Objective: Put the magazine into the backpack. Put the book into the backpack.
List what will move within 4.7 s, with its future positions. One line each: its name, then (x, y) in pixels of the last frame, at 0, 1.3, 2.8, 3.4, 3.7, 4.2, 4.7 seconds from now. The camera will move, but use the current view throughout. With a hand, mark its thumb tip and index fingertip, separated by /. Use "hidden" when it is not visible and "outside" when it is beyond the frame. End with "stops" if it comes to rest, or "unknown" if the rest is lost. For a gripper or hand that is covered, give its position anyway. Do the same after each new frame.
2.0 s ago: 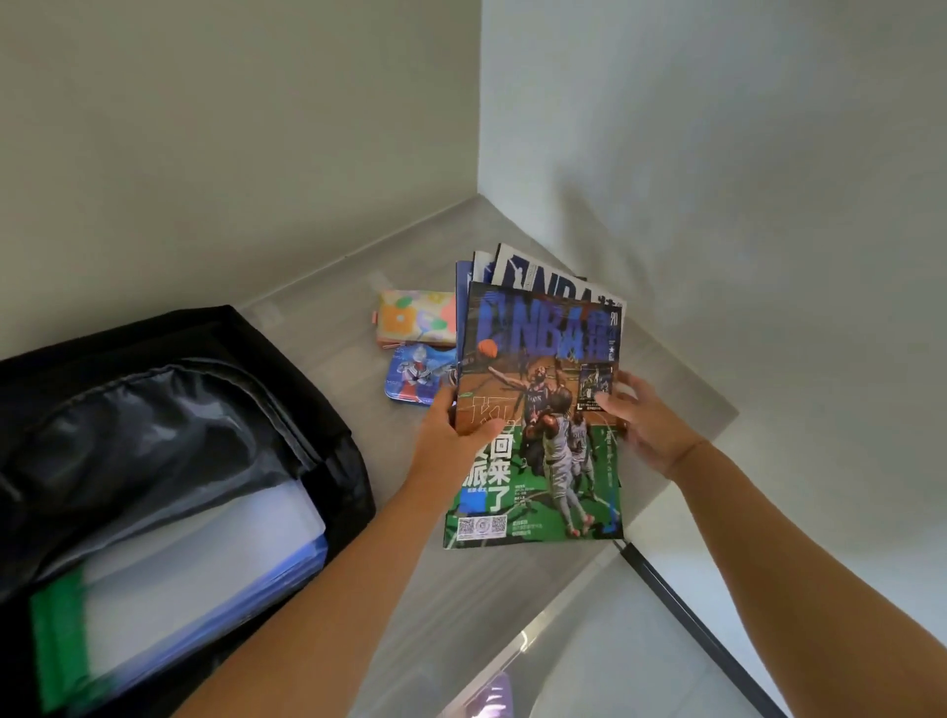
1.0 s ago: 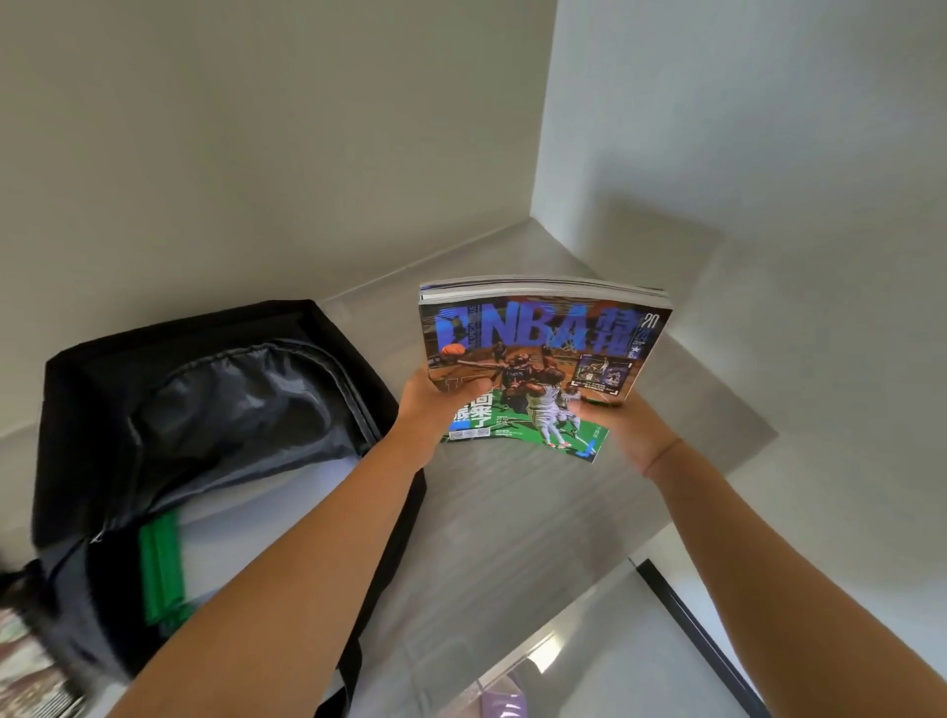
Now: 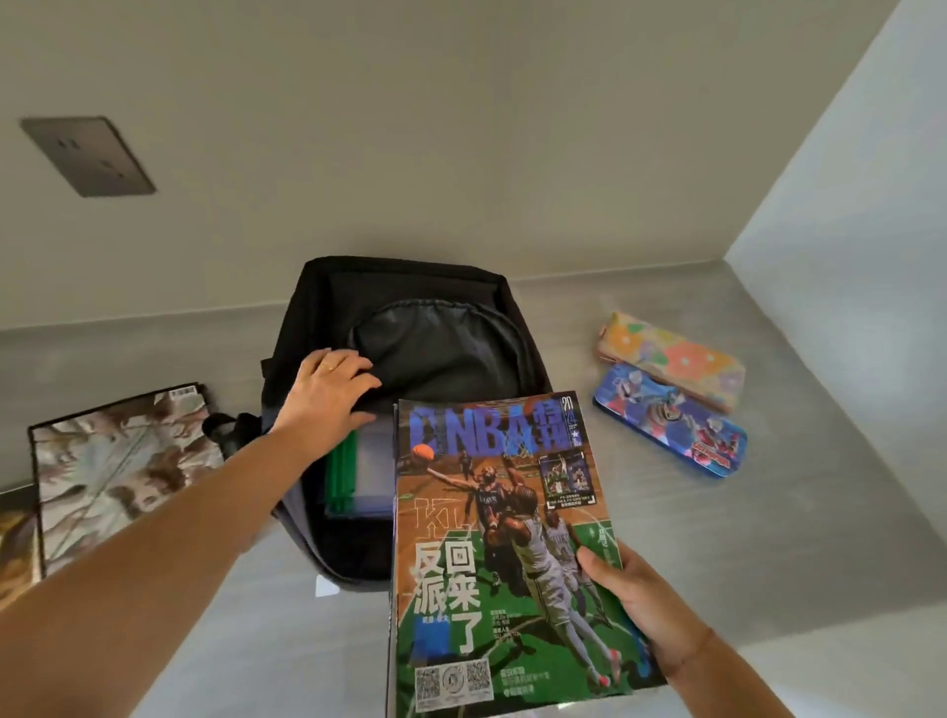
stack of NBA magazines: (515, 551) (430, 433) (398, 433) stops
stack of magazines with a woman on the cover: (126, 474) (126, 474) (170, 487) (167, 484) (152, 449) (25, 493) (57, 483)
black Nike backpack: (402, 407) (424, 425) (404, 399) stops
left hand: (367, 422)/(368, 390) (374, 366)/(370, 382) (73, 507)/(38, 523) (86, 507)/(54, 504) (44, 502)/(29, 483) outside outside
right hand: (566, 552)/(555, 542) (478, 474)/(495, 439) (152, 513)/(177, 484) (150, 491)/(194, 489) (156, 491)/(186, 468) (65, 511)/(45, 476) (80, 482)/(74, 458)

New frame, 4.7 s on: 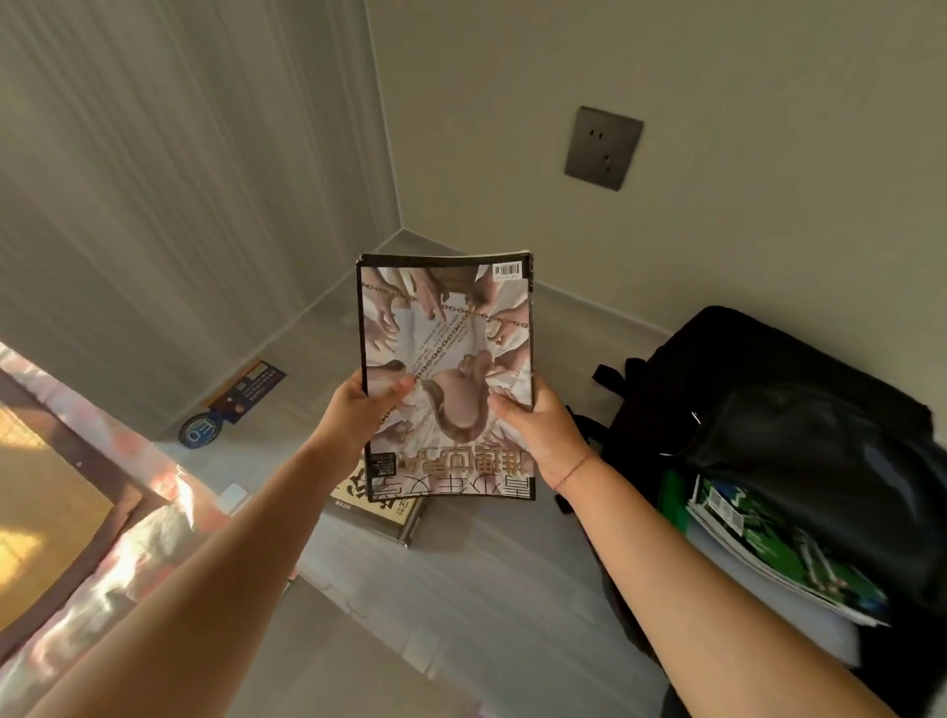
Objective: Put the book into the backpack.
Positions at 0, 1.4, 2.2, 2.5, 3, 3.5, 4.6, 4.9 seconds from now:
stack of magazines with a woman on the cover: (448, 376) outside (802, 533) (800, 512) (815, 530) stops
tan book with a portrait cover: (377, 503) (377, 503) (377, 503) (377, 503) (377, 503) (377, 503) (421, 439) (582, 431)
black Nike backpack: (784, 503) (769, 515) (807, 537) (801, 536) (787, 524) stops
left hand: (420, 375)/(415, 378) (758, 465)/(742, 449) (808, 429)/(785, 437) (798, 436)/(776, 443) (714, 424)/(695, 394) (447, 393)/(428, 377) (407, 417)/(385, 440) (510, 381)/(494, 397)
right hand: (494, 397)/(498, 376) outside (846, 594)/(831, 593) (850, 569)/(834, 556) (769, 522)/(761, 510) (496, 443)/(511, 424) (445, 487)/(461, 458) (574, 488)/(574, 447)

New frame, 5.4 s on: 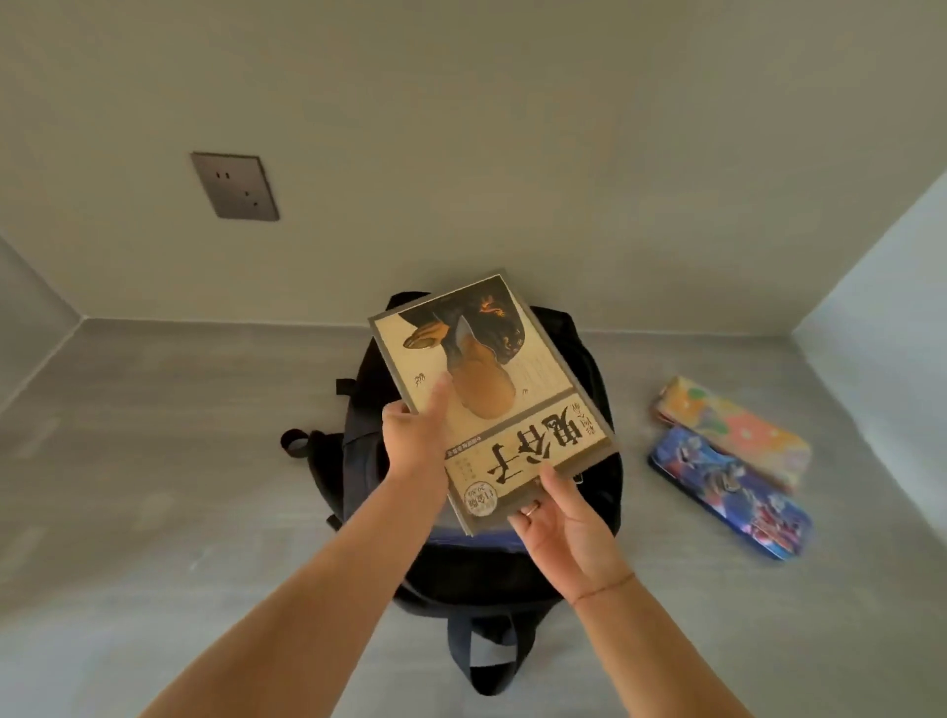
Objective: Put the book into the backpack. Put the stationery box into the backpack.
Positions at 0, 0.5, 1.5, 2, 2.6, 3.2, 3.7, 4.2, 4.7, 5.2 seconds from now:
tan book with a portrait cover: (491, 400) (555, 430) (529, 471) (552, 545) (503, 436) (492, 425) hidden hidden hidden hidden
left hand: (442, 375)/(424, 398) (422, 377)/(424, 379) (469, 416)/(476, 435) (466, 375)/(459, 380) (467, 363)/(454, 378) (465, 392)/(461, 389) (477, 422)/(462, 396) (439, 381)/(442, 396) (389, 558)/(421, 533) (373, 508)/(417, 486)
right hand: (534, 466)/(526, 431) (641, 453)/(604, 429) (588, 534)/(561, 499) (622, 613)/(589, 572) (545, 433)/(536, 435) (542, 425)/(538, 427) (582, 448)/(575, 447) (614, 402)/(612, 401) (630, 568)/(587, 540) (615, 519)/(577, 481)

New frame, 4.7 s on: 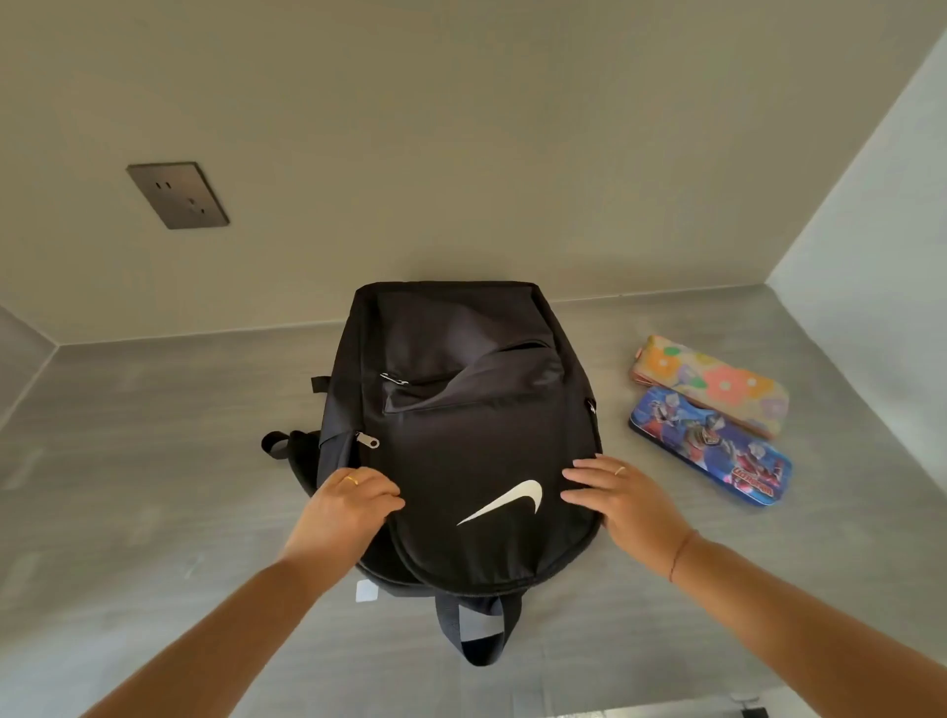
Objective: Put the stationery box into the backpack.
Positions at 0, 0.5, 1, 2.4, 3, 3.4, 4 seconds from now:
blue cartoon stationery box: (710, 444) (710, 444) (710, 444) (702, 451) (665, 431) (487, 414) (460, 351)
left hand: (371, 546)/(400, 519) (350, 499)/(391, 474) (461, 371)/(452, 341) (442, 348)/(438, 338) (445, 341)/(440, 345) (440, 337)/(442, 333) (432, 339)/(435, 336)
right hand: (611, 530)/(567, 507) (592, 484)/(550, 451) (481, 441)/(485, 390) (672, 460)/(712, 438) (659, 409)/(649, 414) (501, 398)/(496, 410) (469, 352)/(469, 353)

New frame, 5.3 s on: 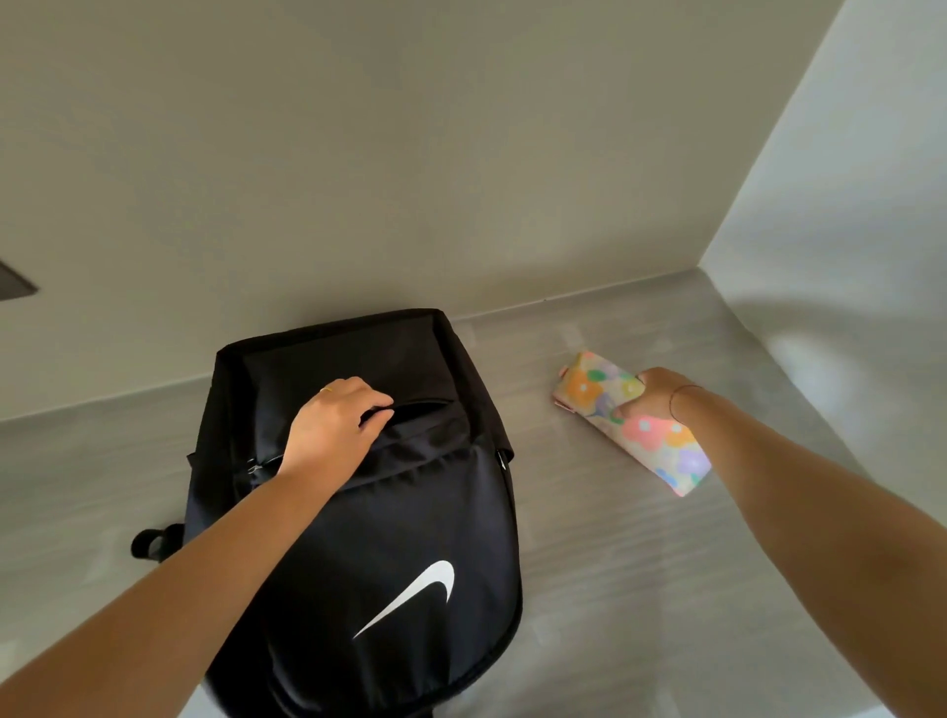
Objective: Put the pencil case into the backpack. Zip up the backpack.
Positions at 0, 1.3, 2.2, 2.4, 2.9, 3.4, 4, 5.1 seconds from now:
floral pencil case: (633, 422) (307, 493) (272, 468) (299, 447) (270, 467) (270, 467) (270, 467) hidden
black Nike backpack: (352, 511) (341, 532) (327, 536) (330, 532) (344, 526) (334, 531) (340, 530) (344, 525)
left hand: (386, 410)/(387, 399) (272, 439)/(278, 441) (254, 440)/(259, 440) (260, 436)/(265, 435) (249, 473)/(246, 445) (245, 480)/(243, 475) (267, 488)/(259, 457) (336, 435)/(334, 430)
right hand: (610, 413)/(636, 399) (334, 463)/(358, 457) (323, 442)/(326, 442) (312, 426)/(312, 425) (266, 479)/(287, 451) (260, 499)/(264, 460) (255, 459)/(259, 456) (424, 395)/(424, 408)

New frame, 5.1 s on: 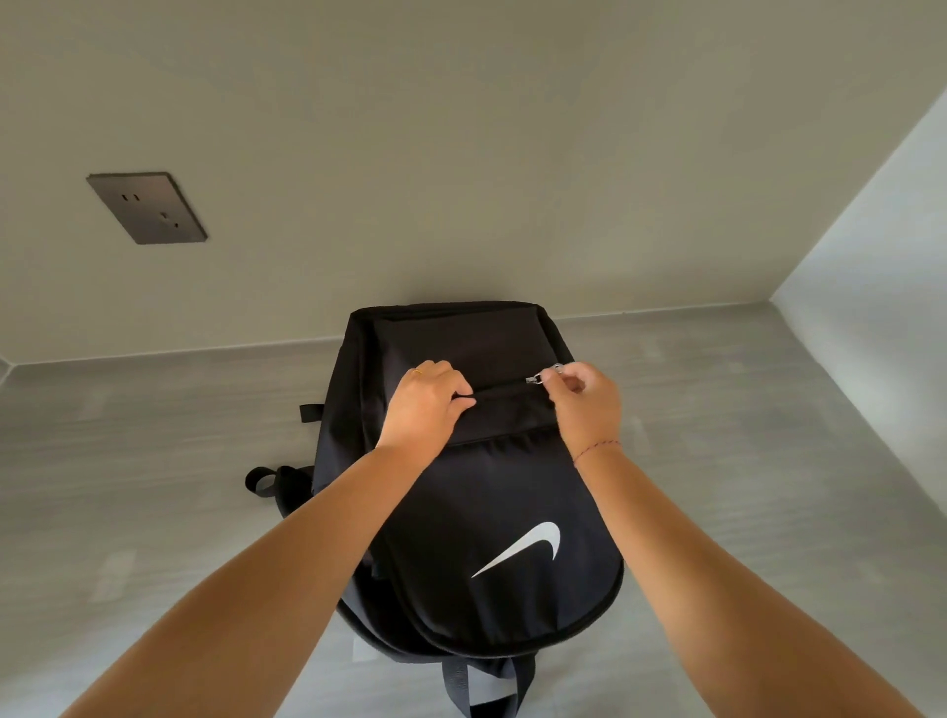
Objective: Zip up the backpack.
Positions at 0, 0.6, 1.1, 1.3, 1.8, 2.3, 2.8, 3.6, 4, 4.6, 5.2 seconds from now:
left hand: (469, 396)/(466, 391) (429, 398)/(429, 389) (337, 484)/(336, 478) (339, 479)/(336, 482) (352, 475)/(354, 485) (407, 600)/(437, 591) (367, 589)/(383, 592) (610, 596)/(589, 557) (608, 571)/(595, 561) (628, 558)/(603, 524) (620, 539)/(600, 531)
right hand: (550, 370)/(550, 381) (575, 382)/(587, 382) (362, 480)/(371, 473) (362, 479)/(369, 488) (372, 553)/(379, 585) (426, 627)/(434, 664) (531, 641)/(544, 675) (637, 576)/(641, 595) (635, 536)/(638, 541) (618, 454)/(623, 458) (608, 446)/(615, 446)

